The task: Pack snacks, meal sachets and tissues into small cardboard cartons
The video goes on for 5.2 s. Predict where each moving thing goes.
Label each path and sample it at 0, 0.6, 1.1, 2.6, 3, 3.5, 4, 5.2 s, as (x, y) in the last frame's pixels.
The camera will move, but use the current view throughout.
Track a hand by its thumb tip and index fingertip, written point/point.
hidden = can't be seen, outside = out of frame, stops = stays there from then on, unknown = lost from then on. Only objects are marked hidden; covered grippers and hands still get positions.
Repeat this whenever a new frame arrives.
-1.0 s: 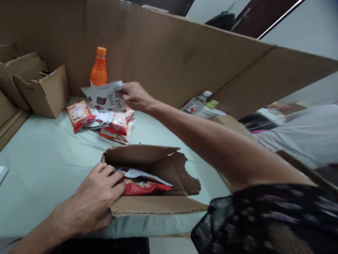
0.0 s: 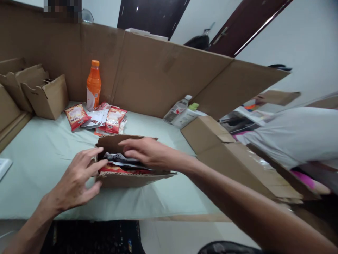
small cardboard carton: (132, 166) (153, 166) (158, 161) (201, 127) (190, 132) stops
small cardboard carton: (48, 97) (48, 97) (48, 97) (48, 97) (48, 97) (54, 100) (31, 130) (113, 167)
left hand: (97, 177)/(109, 164) (97, 176)/(94, 148) (108, 162)/(112, 141) (112, 164)/(116, 162) (113, 175)/(119, 170) (52, 99)/(46, 88) (12, 135)/(12, 139) (66, 185)/(77, 187)
right hand: (128, 153)/(122, 151) (162, 158)/(150, 167) (157, 160)/(151, 144) (195, 132)/(206, 129) (151, 153)/(148, 146) (113, 177)/(110, 161) (112, 176)/(109, 163) (112, 119)/(113, 118)

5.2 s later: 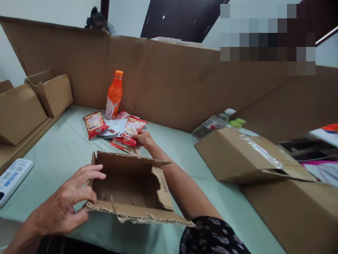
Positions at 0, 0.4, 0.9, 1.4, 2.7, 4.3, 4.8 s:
small cardboard carton: (132, 189) (131, 193) (129, 209) (146, 211) (148, 186) (144, 179) (144, 187)
red snack bag: (132, 131) (225, 117) (131, 166) (121, 189) (137, 193) stops
white meal sachet: (115, 128) (115, 128) (115, 128) (115, 128) hidden (139, 178) (139, 178)
white meal sachet: hidden hidden hidden hidden (131, 127) (136, 129) (240, 83)
left hand: (80, 201)/(92, 208) (83, 200)/(92, 209) (87, 195)/(94, 201) (94, 203)/(116, 189) (110, 205)/(107, 203) (117, 206)/(122, 195) (115, 200)/(120, 194)
right hand: (132, 129)/(133, 128) (189, 134)/(200, 128) (144, 183)/(141, 178) (139, 190)/(134, 189) unknown

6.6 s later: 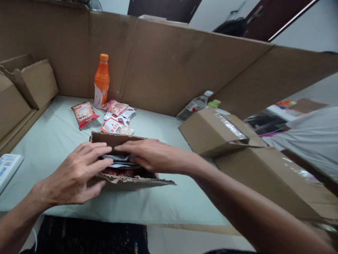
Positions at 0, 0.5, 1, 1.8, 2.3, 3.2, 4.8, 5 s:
small cardboard carton: (127, 166) (126, 169) (121, 167) (236, 182) (232, 171) stops
small cardboard carton: (11, 104) (11, 104) (11, 104) (11, 104) (11, 104) outside (105, 158) (110, 166)
red snack bag: (84, 114) (84, 114) (84, 114) (84, 114) (84, 114) (84, 114) (121, 118) (164, 157)
left hand: (101, 174)/(111, 166) (95, 169)/(101, 154) (94, 164)/(104, 154) (138, 173)/(143, 159) (107, 181)/(114, 171) outside (68, 191)/(82, 192) (71, 189)/(83, 191)
right hand: (131, 156)/(115, 154) (154, 154)/(143, 151) (141, 193)/(132, 158) (249, 203)/(265, 185) (226, 194)/(260, 183) (125, 183)/(123, 172) (129, 107)/(129, 105) (179, 150)/(173, 146)

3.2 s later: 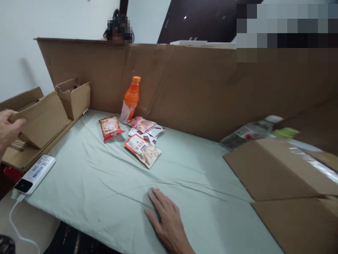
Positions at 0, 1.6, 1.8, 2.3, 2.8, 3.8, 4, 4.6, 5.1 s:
small cardboard carton: (40, 119) (141, 190) (140, 189) (143, 197) (140, 194) (149, 197) (150, 197) (149, 192) (152, 203)
red snack bag: (110, 128) (152, 135) (207, 191) (203, 205) outside (144, 200) stops
white meal sachet: (154, 131) (154, 131) (154, 131) (154, 131) (154, 131) (154, 131) (154, 131) (182, 126) (187, 162)
left hand: (26, 117)/(23, 121) (95, 202)/(109, 208) (98, 201)/(109, 207) (96, 207)/(109, 213) (99, 204)/(109, 211) unknown
right hand: (149, 209)/(147, 194) (163, 125)/(163, 123) (232, 188)/(221, 180) (197, 194)/(196, 189) (289, 175)/(319, 160) (175, 159)/(167, 162) (177, 130)/(177, 134) (194, 126)/(192, 125) (233, 170)/(228, 170)

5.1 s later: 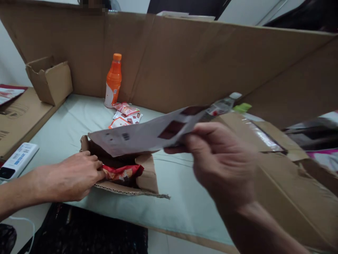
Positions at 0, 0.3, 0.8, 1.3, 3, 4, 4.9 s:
small cardboard carton: (124, 173) (122, 171) (117, 173) (119, 173) (120, 167) (112, 176) (115, 166)
white meal sachet: (148, 133) (116, 155) (114, 160) (121, 151) (116, 161) hidden (103, 162)
white meal sachet: (129, 118) (129, 118) (129, 118) (129, 118) (130, 118) hidden (109, 158)
left hand: (91, 180)/(105, 182) (92, 178)/(102, 179) (91, 180)/(101, 180) (93, 181)/(101, 180) (89, 188)/(106, 180) (92, 185)/(102, 183) (75, 177)/(87, 164)
right hand: (180, 134)/(177, 135) (139, 153)/(134, 155) (122, 168)/(117, 155) (144, 150)/(137, 153) (132, 117)/(135, 116) (95, 155)/(95, 158) (143, 158)/(131, 159)

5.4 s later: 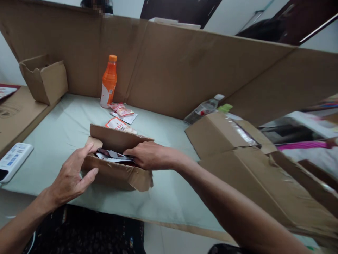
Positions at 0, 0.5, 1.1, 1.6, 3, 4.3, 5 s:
small cardboard carton: (119, 161) (119, 161) (118, 162) (118, 164) (193, 132) stops
small cardboard carton: (45, 80) (45, 80) (45, 80) (45, 80) (45, 80) (104, 161) (114, 167)
left hand: (93, 167)/(95, 143) (93, 167)/(95, 147) (92, 159)/(92, 141) (92, 160)/(102, 151) (82, 161)/(87, 152) (62, 167)/(66, 173) (75, 169)/(83, 166)
right hand: (134, 159)/(128, 163) (150, 159)/(142, 164) (153, 155)/(149, 157) (136, 192)/(128, 161) (157, 149)/(156, 141) (135, 152)/(132, 146) (123, 129)/(125, 127)

